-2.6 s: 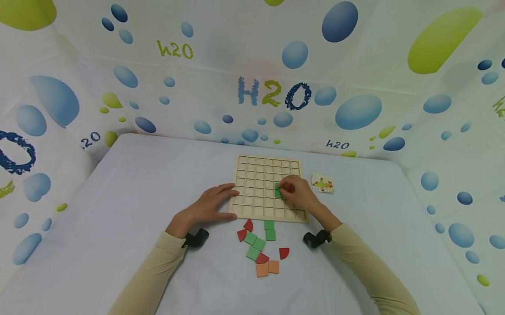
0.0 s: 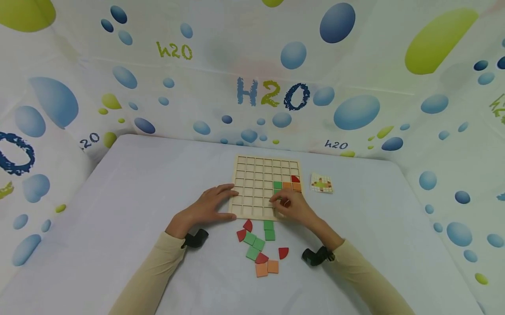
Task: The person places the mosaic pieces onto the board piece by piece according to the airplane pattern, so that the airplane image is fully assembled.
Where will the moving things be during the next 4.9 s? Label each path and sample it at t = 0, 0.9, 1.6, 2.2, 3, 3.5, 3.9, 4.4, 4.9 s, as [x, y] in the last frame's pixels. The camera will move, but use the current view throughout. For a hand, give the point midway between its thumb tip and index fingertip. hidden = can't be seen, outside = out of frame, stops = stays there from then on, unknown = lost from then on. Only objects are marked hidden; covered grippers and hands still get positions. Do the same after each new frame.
green square tile: [270, 235] [270, 235] [270, 235] [269, 236] [271, 239] [273, 238] [273, 231] [272, 220] [272, 211]
right hand: [266, 204] [260, 217] [260, 234] [263, 241] [263, 242] [266, 240] [267, 234] [265, 221] [265, 212]

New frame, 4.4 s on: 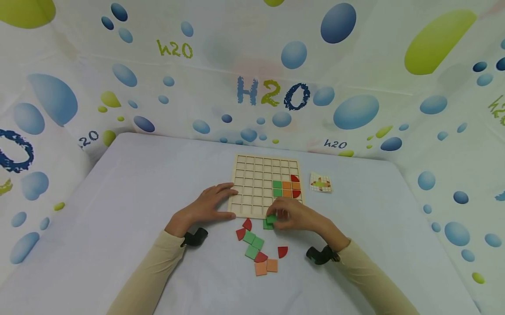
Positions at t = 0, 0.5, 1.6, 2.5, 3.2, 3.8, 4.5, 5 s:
green square tile: [271, 220] [271, 210] [270, 194] stops
right hand: [264, 221] [265, 211] [264, 195] [262, 200] [262, 217] [261, 241] [265, 269] [267, 264]

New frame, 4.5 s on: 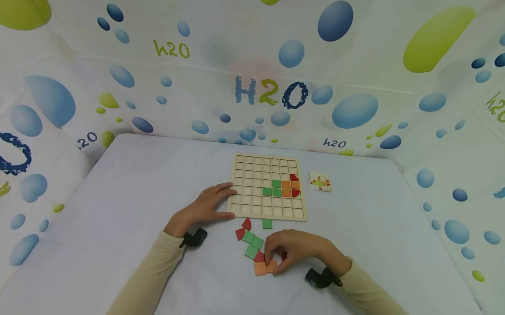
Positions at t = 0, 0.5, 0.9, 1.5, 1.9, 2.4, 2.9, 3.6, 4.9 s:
orange square tile: [271, 266] [272, 262] [272, 253] [271, 239] [271, 229] [270, 215] [268, 203] [267, 201] [266, 199]
right hand: [265, 269] [266, 264] [265, 257] [267, 242] [266, 231] [265, 216] [263, 205] [261, 204] [243, 230]

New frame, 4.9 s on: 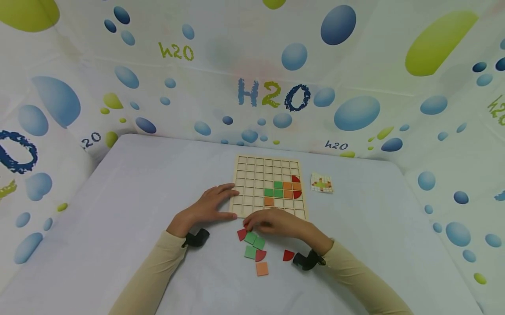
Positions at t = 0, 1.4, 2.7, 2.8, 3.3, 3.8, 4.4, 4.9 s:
red quarter-circle tile: [249, 226] [266, 217] [269, 208] stops
right hand: [245, 230] [256, 218] [263, 212] [263, 212] [262, 216] [259, 230] [256, 260] [256, 273]

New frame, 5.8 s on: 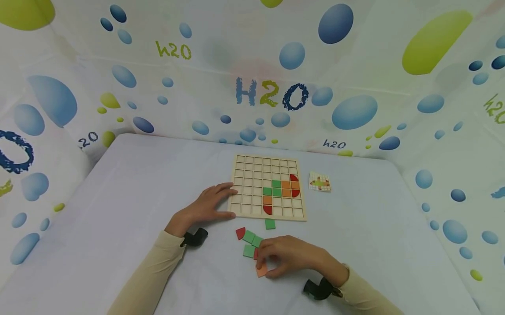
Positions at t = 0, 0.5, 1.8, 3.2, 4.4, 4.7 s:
green square tile: [270, 224] [270, 224] [270, 227] [271, 210] [274, 189] [274, 187]
right hand: [256, 272] [262, 242] [265, 235] [266, 212] [269, 191] [268, 189]

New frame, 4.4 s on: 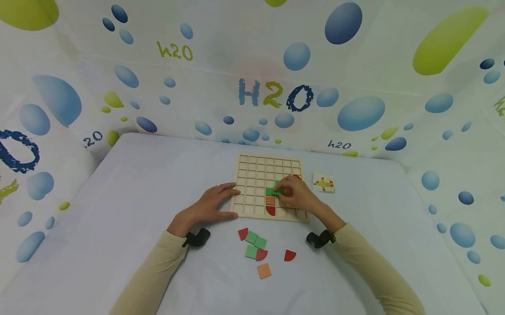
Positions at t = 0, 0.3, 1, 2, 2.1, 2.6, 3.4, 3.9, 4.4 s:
green square tile: [276, 192] [276, 191] [270, 184] stops
right hand: [271, 194] [270, 192] [267, 187] [265, 187] [265, 188] [265, 196] [261, 217] [257, 233] [255, 257]

